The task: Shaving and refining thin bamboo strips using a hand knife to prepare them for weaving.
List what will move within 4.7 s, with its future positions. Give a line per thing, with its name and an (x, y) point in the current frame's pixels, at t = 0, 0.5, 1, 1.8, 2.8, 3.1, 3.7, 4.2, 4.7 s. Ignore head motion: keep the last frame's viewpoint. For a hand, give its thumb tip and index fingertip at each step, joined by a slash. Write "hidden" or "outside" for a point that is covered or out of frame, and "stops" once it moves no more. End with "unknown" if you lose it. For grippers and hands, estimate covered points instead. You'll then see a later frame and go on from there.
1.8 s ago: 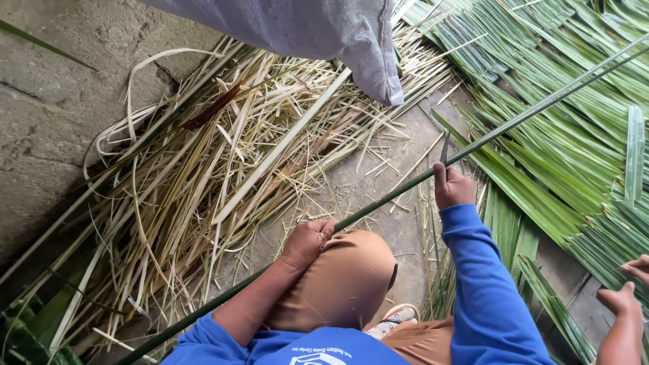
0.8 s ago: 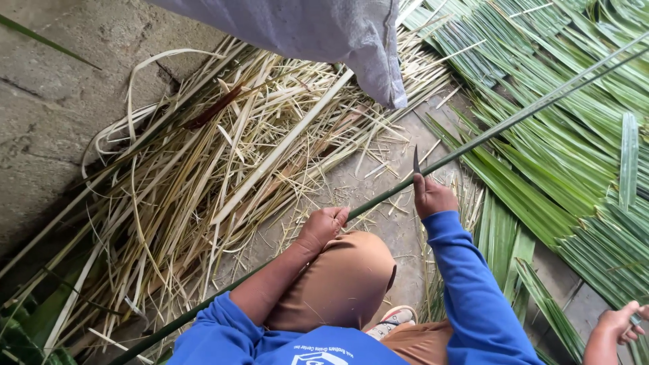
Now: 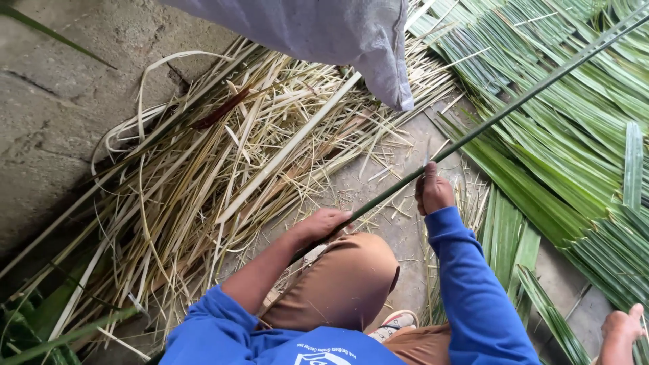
hand knife: (426, 167) (425, 164) (418, 168) (396, 179) (435, 157) (449, 151) (436, 159) (432, 163) (409, 178)
long green-backed bamboo strip: (406, 181) (391, 191) (391, 191) (392, 191) (415, 178) (427, 170) (421, 174) (412, 181) (396, 191)
left hand: (350, 213)/(349, 226) (341, 223)/(336, 235) (354, 215)/(350, 226) (363, 209)/(359, 223) (327, 224)/(325, 241) (316, 243)/(307, 266) (332, 228)/(321, 246) (340, 226)/(328, 244) (347, 224)/(335, 243)
right hand: (434, 164)/(417, 195) (423, 168)/(421, 184) (419, 171)/(408, 201) (390, 187)/(403, 204) (438, 158)/(425, 188) (447, 151)/(440, 171) (423, 164)/(429, 182) (433, 166)/(421, 198) (397, 184)/(406, 202)

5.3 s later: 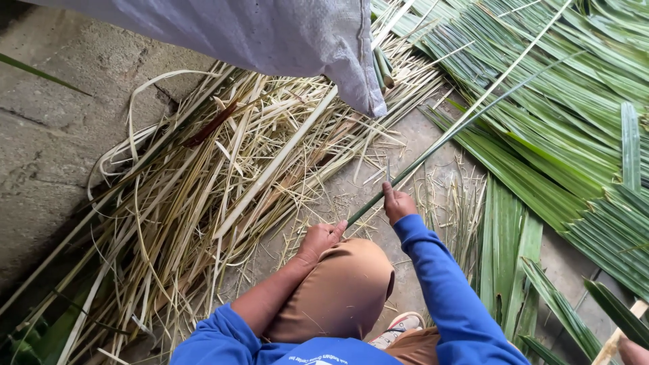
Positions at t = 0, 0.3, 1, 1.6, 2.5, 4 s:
hand knife: (388, 180) (375, 188) (376, 179) (372, 170) (411, 155) (383, 178)
long green-backed bamboo strip: (380, 196) (377, 196) (377, 187) (374, 177) (414, 161) (392, 178)
left hand: (345, 223)/(339, 245) (351, 218)/(343, 242) (366, 202)/(361, 221) (303, 253)/(302, 263) (330, 229)/(328, 238) (357, 209)/(356, 223)
right hand: (385, 184)/(383, 206) (370, 194)/(375, 214) (374, 182)/(376, 209) (370, 172)/(373, 190) (404, 159)/(409, 178) (380, 184)/(377, 203)

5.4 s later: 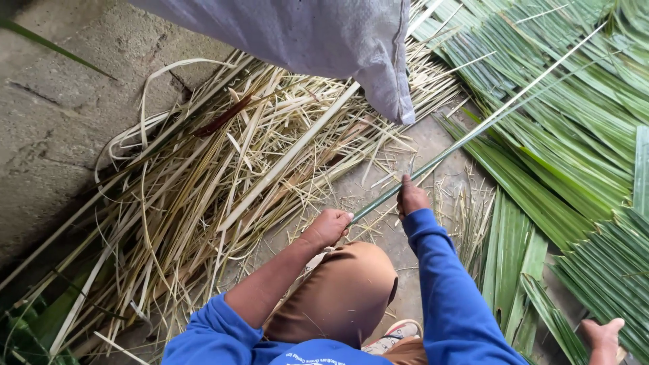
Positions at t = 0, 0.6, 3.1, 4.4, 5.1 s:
hand knife: (410, 172) (381, 206) hidden hidden (381, 254)
long green-backed bamboo strip: (411, 177) (407, 190) (457, 142) stops
thin green bamboo sliver: hidden hidden hidden (332, 223) (374, 178)
right hand: (408, 174)/(398, 201) (386, 200)/(374, 229) unknown

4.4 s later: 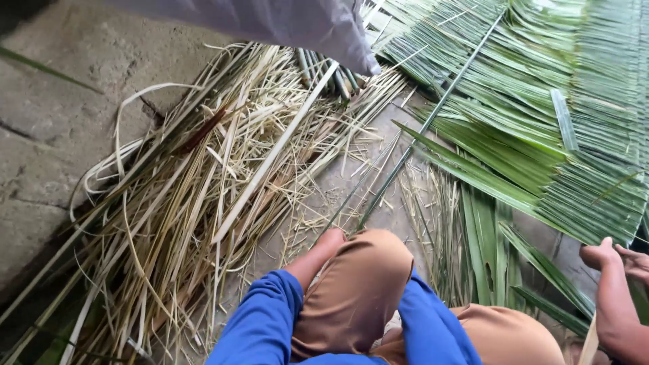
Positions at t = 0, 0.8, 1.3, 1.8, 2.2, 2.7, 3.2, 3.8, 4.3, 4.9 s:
hand knife: hidden (385, 243) (393, 244) (430, 186) (463, 187) (473, 205) (500, 190) (490, 174) (489, 179) (484, 188)
long green-backed bamboo strip: (428, 124) (428, 124) (433, 121) (449, 132) (466, 152) (455, 164) (453, 156) (464, 162) (464, 161) (460, 153)
thin green bamboo sliver: (345, 203) (382, 139) (404, 146) stops
left hand: (350, 244)/(342, 246) (356, 226)/(348, 219) (364, 217)/(361, 214) (418, 207)/(416, 207) (442, 136)/(440, 145) (486, 152)/(477, 164) (469, 135)/(478, 147) (486, 132)/(492, 147) (487, 131)/(491, 146) (480, 127)/(483, 142)
right hand: outside/(638, 238) (590, 225)/(586, 230) (590, 233)/(592, 239) (422, 192)/(425, 202) (467, 169)/(462, 175) (483, 197)/(471, 205) (500, 192)/(494, 196) (493, 173)/(483, 196) (495, 178)/(483, 205) (476, 195)/(466, 215)

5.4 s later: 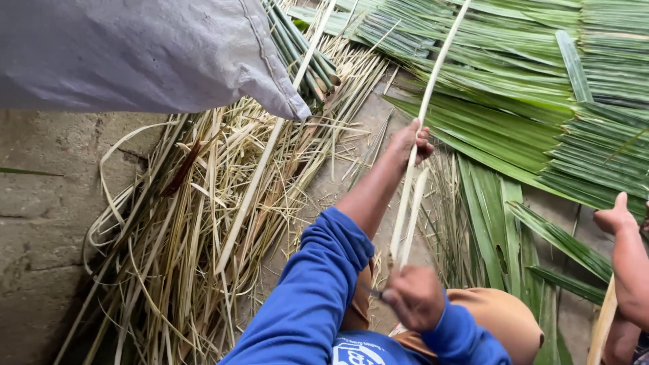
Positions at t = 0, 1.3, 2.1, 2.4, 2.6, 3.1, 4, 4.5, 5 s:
hand knife: (379, 295) (373, 281) (400, 227) (356, 308) (414, 255) (434, 234) (431, 206) (426, 201) (401, 213)
long green-backed bamboo strip: (421, 122) (426, 121) (429, 124) (417, 123) (427, 122) (437, 126) (422, 120) (407, 121) (409, 113)
left hand: (415, 118)/(424, 128) (419, 113)/(432, 125) (423, 113)/(438, 125) (411, 113)/(426, 124) (423, 111)/(436, 122) (429, 123)/(442, 132) (392, 214)/(392, 202) (374, 196)/(377, 194) (379, 212)/(372, 194)
right hand: (387, 287)/(400, 300) (378, 276)/(392, 285) (407, 234)/(419, 254) (365, 306)/(379, 308) (422, 271)/(417, 283) (435, 208)/(432, 216) (408, 212)/(421, 218) (420, 193)/(415, 197) (403, 235)/(408, 214)

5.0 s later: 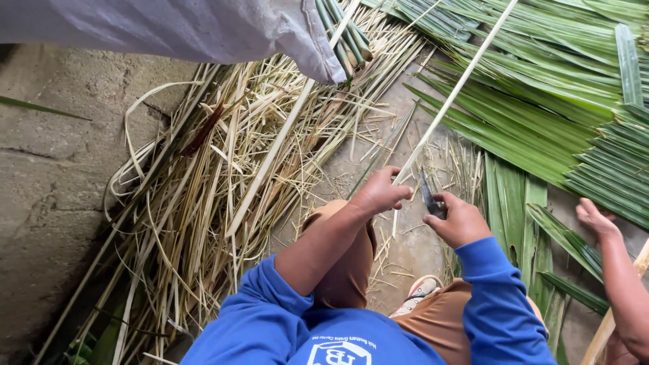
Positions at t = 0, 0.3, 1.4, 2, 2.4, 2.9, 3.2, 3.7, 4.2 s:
hand knife: (429, 198) (428, 196) (501, 184) (417, 179) (399, 173) (467, 151) (471, 145) (487, 130) (443, 132)
long green-backed bamboo strip: (454, 93) (452, 96) (455, 94) (455, 85) (439, 94) (455, 115) (452, 120) (448, 137) (417, 137)
left hand: (408, 193)/(400, 175) (407, 189)/(401, 175) (410, 184)/(407, 189) (383, 189)/(387, 192) (357, 206)/(364, 204) (338, 242)/(345, 244) (332, 257)/(336, 261) (272, 289)/(285, 282) (292, 193)/(292, 169)
right hand: (428, 219)/(435, 200) (427, 220)/(434, 197) (510, 187)/(486, 175) (417, 171)/(411, 164) (401, 170)/(397, 165) (466, 138)/(460, 138) (467, 127)/(460, 125) (490, 119)/(483, 119) (445, 124)/(443, 129)

